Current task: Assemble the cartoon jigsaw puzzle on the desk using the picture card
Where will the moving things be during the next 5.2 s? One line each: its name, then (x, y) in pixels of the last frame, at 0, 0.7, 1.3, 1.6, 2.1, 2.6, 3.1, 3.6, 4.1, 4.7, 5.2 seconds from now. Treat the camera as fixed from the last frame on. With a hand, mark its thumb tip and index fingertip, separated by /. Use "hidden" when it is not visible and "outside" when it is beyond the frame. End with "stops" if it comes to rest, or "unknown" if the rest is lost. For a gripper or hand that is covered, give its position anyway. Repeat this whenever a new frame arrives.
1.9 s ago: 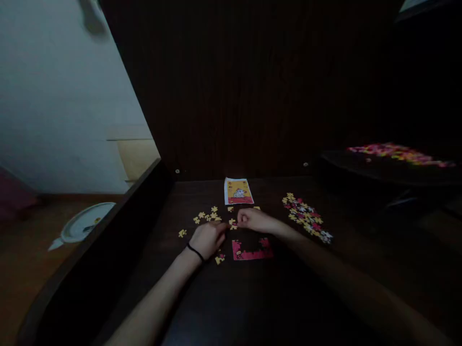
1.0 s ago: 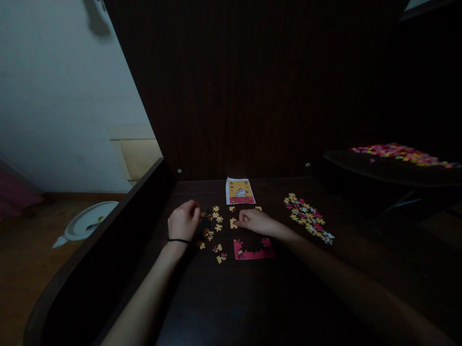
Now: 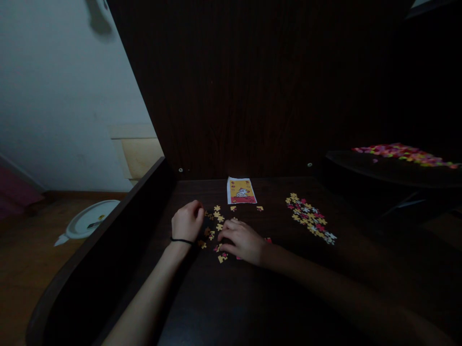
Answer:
yellow jigsaw piece with pink marking: (222, 258) (223, 258) (227, 232) (237, 210) stops
left hand: (200, 209)/(202, 212) (200, 208)/(203, 212) (208, 214)/(211, 216) (222, 223)/(230, 215) (228, 225)/(236, 210) (228, 223)/(235, 208) (228, 224)/(236, 213) stops
right hand: (219, 248)/(218, 243) (225, 260)/(224, 256) (228, 233)/(230, 230) (239, 209)/(240, 209) (239, 211)/(236, 212) (237, 212)/(236, 212) (236, 215)/(236, 213) (236, 213)/(237, 213) stops

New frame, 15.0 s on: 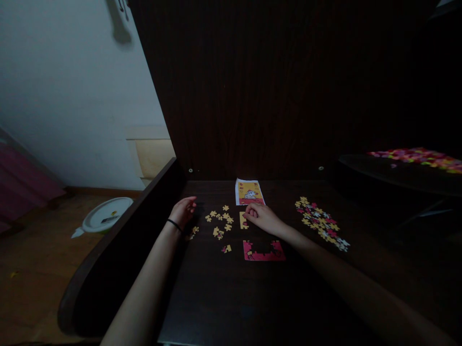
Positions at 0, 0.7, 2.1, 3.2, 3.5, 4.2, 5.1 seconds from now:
yellow jigsaw piece: (195, 230) (195, 230) (200, 230) (202, 225) (214, 213) (214, 211) (229, 217)
pale yellow and white jigsaw piece: (191, 236) (192, 236) (211, 240) (211, 240) (211, 240) (211, 240) hidden

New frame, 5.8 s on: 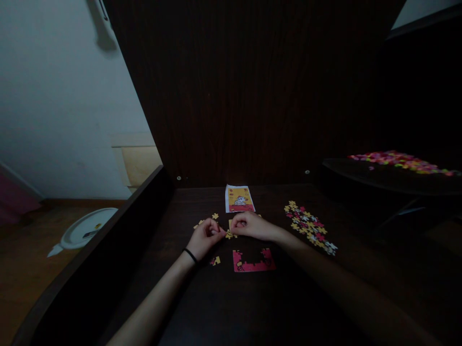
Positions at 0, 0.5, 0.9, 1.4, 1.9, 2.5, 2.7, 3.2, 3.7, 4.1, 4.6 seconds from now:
yellow jigsaw piece: (229, 235) (236, 240) stops
left hand: (227, 232)/(217, 232) (222, 240)/(236, 237) (222, 241)/(236, 236) (226, 241)/(235, 238) (229, 244)/(234, 240) (230, 243)/(233, 243) (230, 242)/(234, 241) stops
right hand: (232, 231)/(233, 234) (238, 238)/(238, 240) (237, 239)/(240, 242) (237, 239)/(239, 241) (237, 239)/(239, 241) (237, 234)/(239, 236) (237, 233)/(239, 236) (236, 238)/(241, 238) (235, 240)/(241, 238) (235, 232)/(240, 236) (236, 230)/(240, 234)

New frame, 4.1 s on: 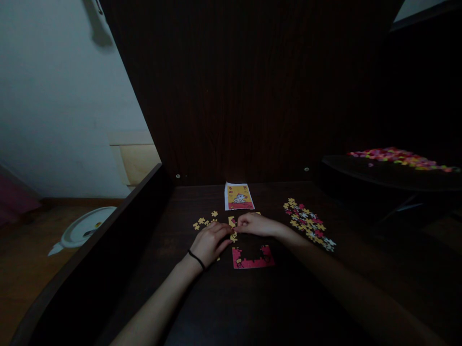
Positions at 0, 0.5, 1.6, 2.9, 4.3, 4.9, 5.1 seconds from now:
right hand: (234, 230)/(239, 234) (236, 227)/(240, 232) (234, 229)/(240, 232) (234, 229)/(239, 232) (241, 226)/(233, 223) (242, 227)/(234, 229) (241, 227)/(234, 232)

